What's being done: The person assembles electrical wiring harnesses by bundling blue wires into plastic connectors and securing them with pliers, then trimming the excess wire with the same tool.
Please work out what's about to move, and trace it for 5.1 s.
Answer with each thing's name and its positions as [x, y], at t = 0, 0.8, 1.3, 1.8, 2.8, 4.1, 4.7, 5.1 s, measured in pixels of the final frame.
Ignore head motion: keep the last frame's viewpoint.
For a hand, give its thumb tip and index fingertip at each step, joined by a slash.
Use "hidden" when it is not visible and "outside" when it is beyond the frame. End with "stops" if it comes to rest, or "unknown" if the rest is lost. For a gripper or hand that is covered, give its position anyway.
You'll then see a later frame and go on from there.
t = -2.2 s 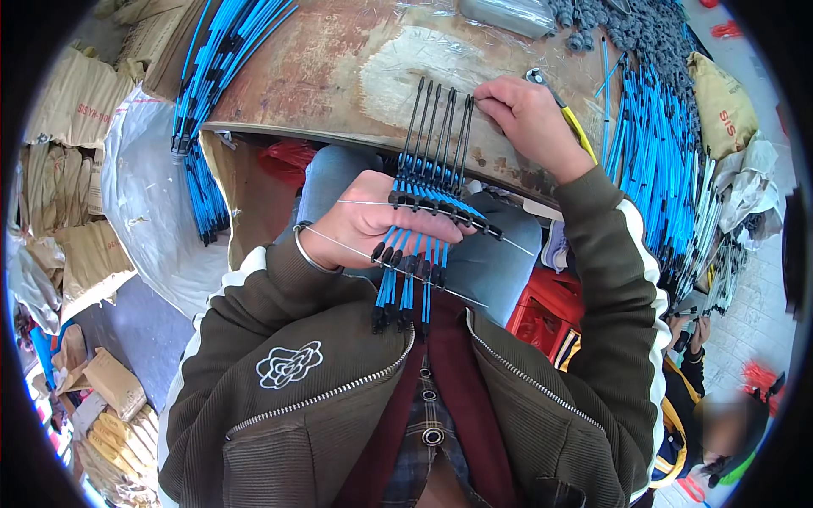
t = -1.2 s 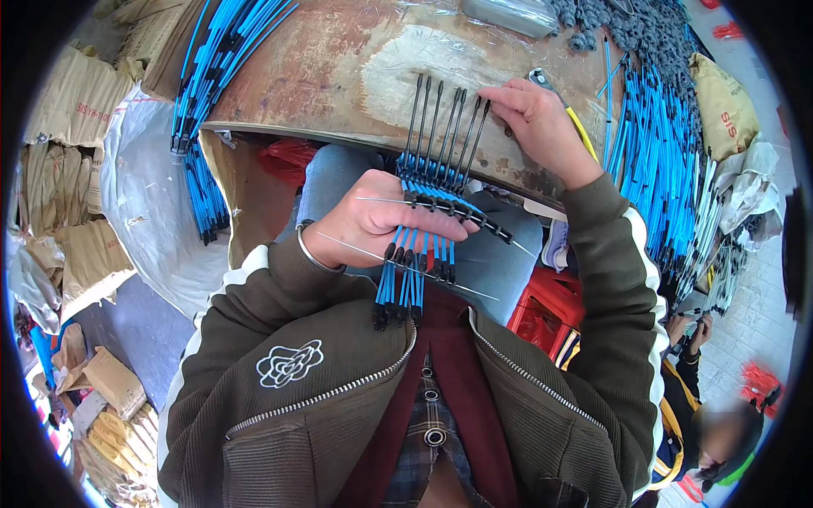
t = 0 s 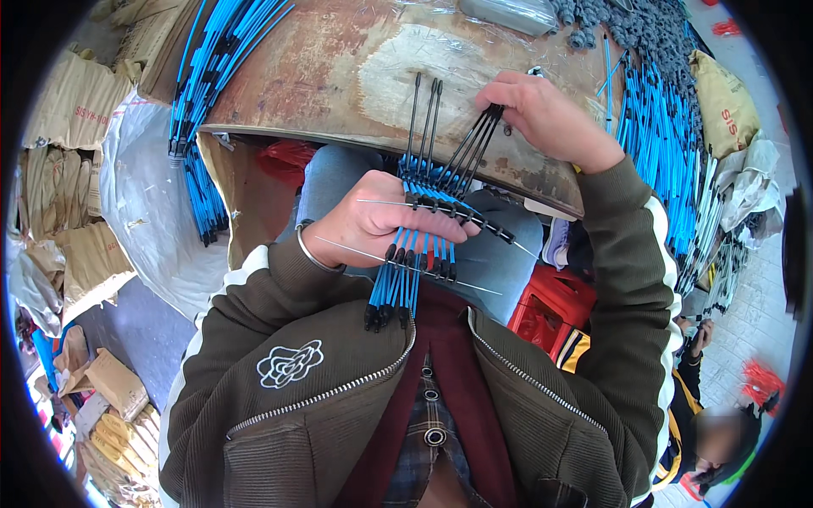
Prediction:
bundle of blue and black ribs strung on wire: [429, 206] [429, 206] [431, 206] [429, 203] [427, 265] [469, 222] [456, 227] [458, 218]
left hand: [440, 248]/[459, 230] [443, 249]/[460, 231] [439, 256]/[459, 238] [436, 252]/[457, 228] [428, 312]/[454, 304] [439, 255]/[449, 225] [438, 202]/[445, 185] [436, 186]/[451, 159]
right hand: [511, 115]/[488, 103] [506, 111]/[482, 99] [494, 113]/[464, 103] [486, 109]/[461, 101] [481, 141]/[440, 128] [437, 234]/[469, 210] [429, 227]/[451, 208] [432, 217]/[455, 199]

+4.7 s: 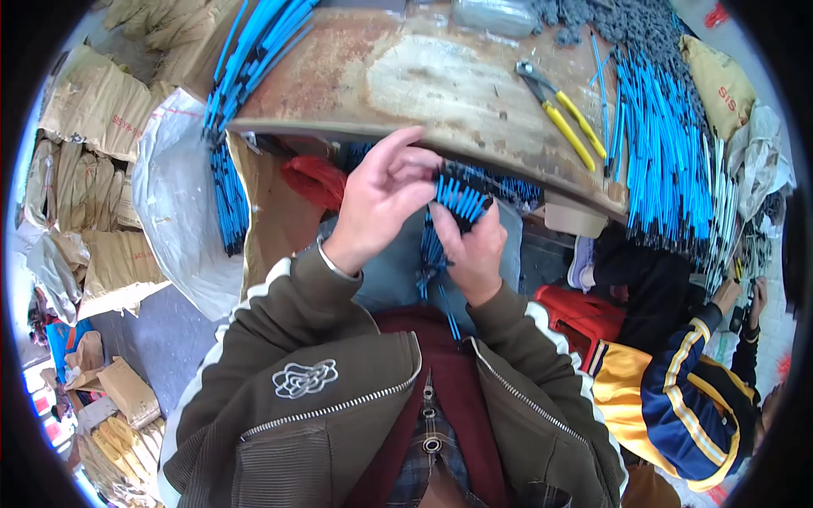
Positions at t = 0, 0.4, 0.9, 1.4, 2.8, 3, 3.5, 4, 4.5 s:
bundle of blue and black ribs strung on wire: [457, 206] [459, 199] [456, 211] [449, 206] [442, 202] [442, 203] [437, 202] stops
gray slotted plastic hub: hidden hidden hidden [398, 130] [415, 145] [415, 145] [412, 149] stops
left hand: [433, 173]/[440, 159] [431, 160]/[443, 135] outside [387, 138]/[406, 97] [416, 192]/[421, 127] [421, 183]/[420, 121] [410, 177]/[416, 128] [406, 177]/[408, 133] [398, 186]/[404, 136]
right hand: [433, 212]/[454, 194] [437, 205]/[459, 189] [441, 209]/[459, 196] [432, 209]/[450, 192] [423, 206]/[445, 186] [420, 208]/[445, 187] [422, 208]/[439, 190] stops

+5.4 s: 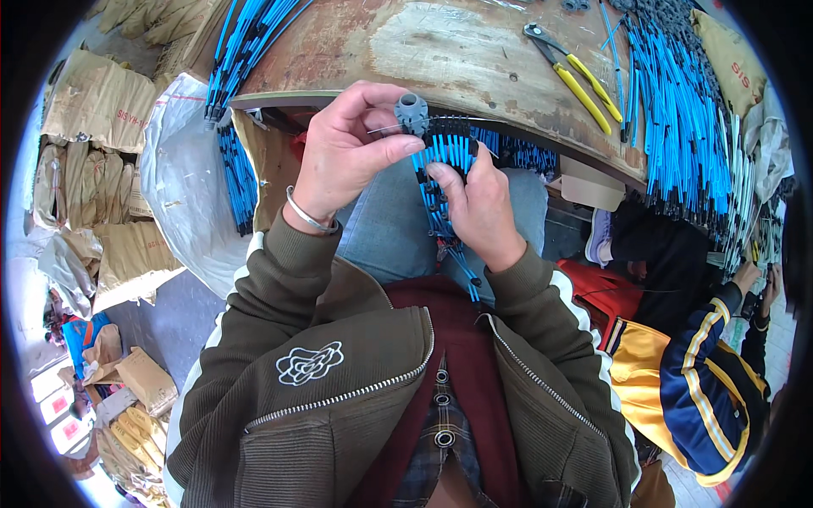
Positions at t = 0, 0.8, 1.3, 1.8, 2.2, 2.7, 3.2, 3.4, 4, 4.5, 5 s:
bundle of blue and black ribs strung on wire: [443, 163] [446, 162] [444, 162] [437, 164] [436, 161] [430, 170] [428, 186] [435, 189] [435, 164] [420, 176] [416, 185]
gray slotted plastic hub: [412, 112] [412, 109] [407, 108] [405, 117] [407, 111] [405, 119] [407, 137] [422, 135] [415, 104] [396, 122] [386, 133]
left hand: [415, 147]/[410, 89] [414, 157]/[415, 87] [417, 144]/[408, 86] [412, 147]/[404, 99] [413, 146]/[404, 100] [400, 147]/[405, 102] [396, 167]/[411, 117] [414, 156]/[432, 114] [425, 126]/[408, 95] [400, 144]/[391, 107] [401, 150]/[397, 113]
right hand: [433, 165]/[449, 150] [435, 165]/[448, 151] [430, 167]/[447, 154] [425, 171]/[443, 153] [431, 164]/[445, 147] [425, 161]/[440, 155] [427, 166]/[416, 167] [437, 165]/[417, 169] [425, 151]/[438, 138] [428, 154]/[434, 146] [417, 162]/[428, 165]

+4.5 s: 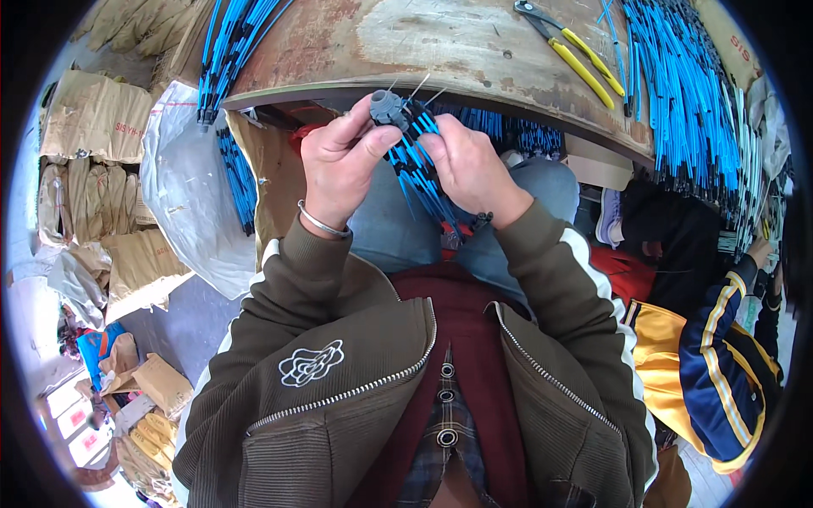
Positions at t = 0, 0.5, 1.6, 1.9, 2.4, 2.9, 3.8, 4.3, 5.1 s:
bundle of blue and black ribs strung on wire: [417, 163] [412, 173] [401, 191] [401, 189] [402, 183] [423, 210] [430, 217] [437, 218] [422, 217]
gray slotted plastic hub: [387, 109] [377, 121] [355, 138] [355, 135] [348, 133] [400, 153] [413, 152] [437, 178] [426, 176]
yellow-handled cutting pliers: [563, 43] [563, 43] [563, 43] [563, 43] [563, 43] [583, 26] [519, 154] [530, 223] [522, 191]
left hand: [393, 131]/[382, 95] [393, 137]/[388, 100] [396, 160]/[389, 123] [397, 134]/[388, 122] [385, 132]/[383, 131] [438, 171]/[447, 143] [465, 194]/[454, 147] [473, 240]/[479, 176] [400, 195]/[462, 167]
right hand: [423, 139]/[429, 132] [412, 149]/[424, 151] [404, 161]/[399, 151] [406, 164]/[403, 151] [462, 133]/[460, 118] [583, 48]/[590, 25] [556, 159]/[501, 151] [573, 235]/[536, 181] [563, 223]/[532, 160]

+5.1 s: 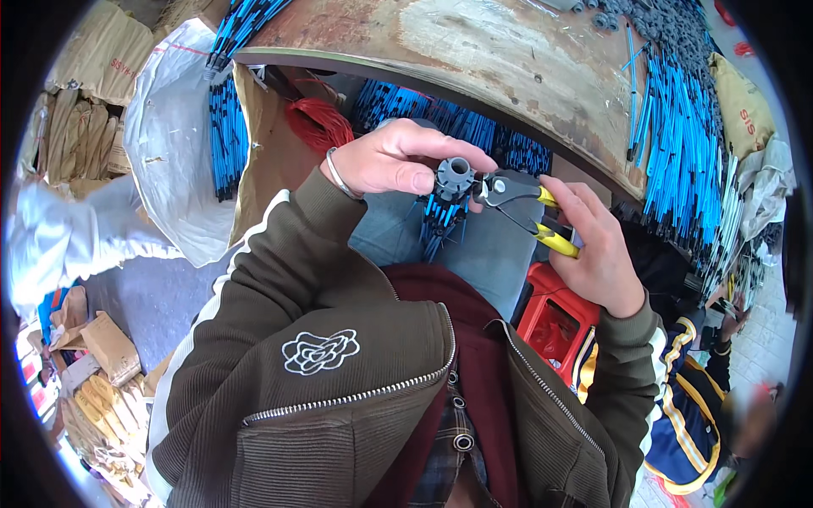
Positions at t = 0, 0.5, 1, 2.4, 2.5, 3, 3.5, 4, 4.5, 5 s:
bundle of blue and black ribs strung on wire: [442, 213] [445, 214] [445, 229] [450, 227] [454, 229] [453, 236] [449, 229] [446, 226] stops
gray slotted plastic hub: [455, 174] [475, 218] [463, 179] [458, 184] [467, 186] [462, 188] [453, 174] [449, 170] [445, 170] [444, 180]
yellow-handled cutting pliers: [530, 207] [545, 228] [542, 211] [521, 234] [528, 230] [525, 239] [536, 211] [552, 207] [520, 216] [509, 239]
left hand: [434, 187]/[485, 172] [461, 257]/[504, 226] [494, 240]/[504, 170] [488, 246]/[499, 202] [497, 239]/[504, 198] [491, 235]/[496, 204] [484, 215]/[501, 176] [474, 222]/[484, 179] [472, 225]/[483, 170] [463, 257]/[482, 208]
right hand: [559, 244]/[548, 181] [571, 245]/[554, 190] [582, 245]/[578, 192] [534, 312]/[515, 240] [543, 285]/[542, 209] [541, 288]/[525, 246] [534, 272]/[525, 230] [560, 223]/[558, 195] [544, 240]/[536, 207] [530, 295]/[519, 230]

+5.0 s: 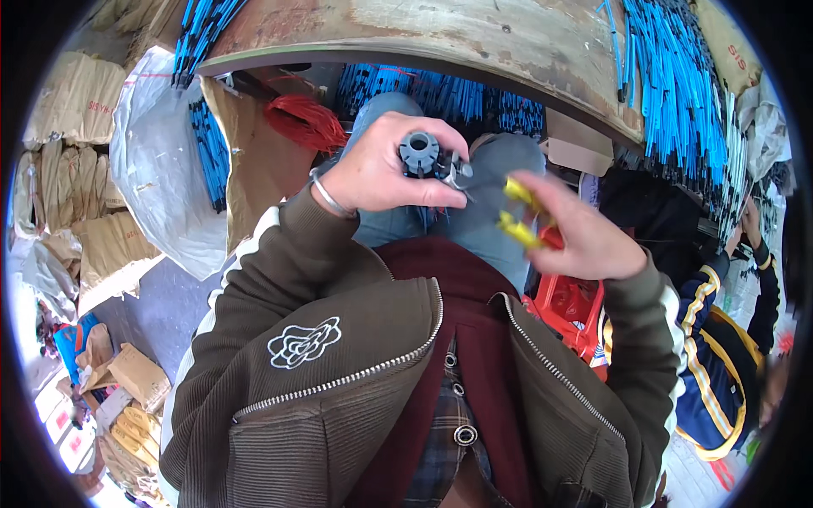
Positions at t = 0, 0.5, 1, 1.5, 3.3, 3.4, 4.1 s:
bundle of blue and black ribs strung on wire: [426, 193] [426, 190] [430, 197] [428, 201] [415, 175] [413, 172] [508, 164]
gray slotted plastic hub: [419, 150] [424, 157] [430, 159] [421, 159] [380, 106] [374, 102] [336, 108]
yellow-handled cutting pliers: [499, 201] [510, 200] [502, 210] [502, 206] [531, 96] [548, 75] [590, 79]
left hand: [452, 227]/[466, 172] [446, 228]/[459, 179] [464, 214]/[469, 176] [452, 207]/[459, 172] [427, 141]/[429, 103] [423, 134]/[426, 97] [320, 77]/[354, 81]
right hand: [534, 258]/[511, 191] [541, 263]/[525, 196] [524, 280]/[498, 210] [531, 239]/[510, 194] [538, 143]/[545, 107] [550, 110]/[563, 79] [583, 160]/[568, 111]

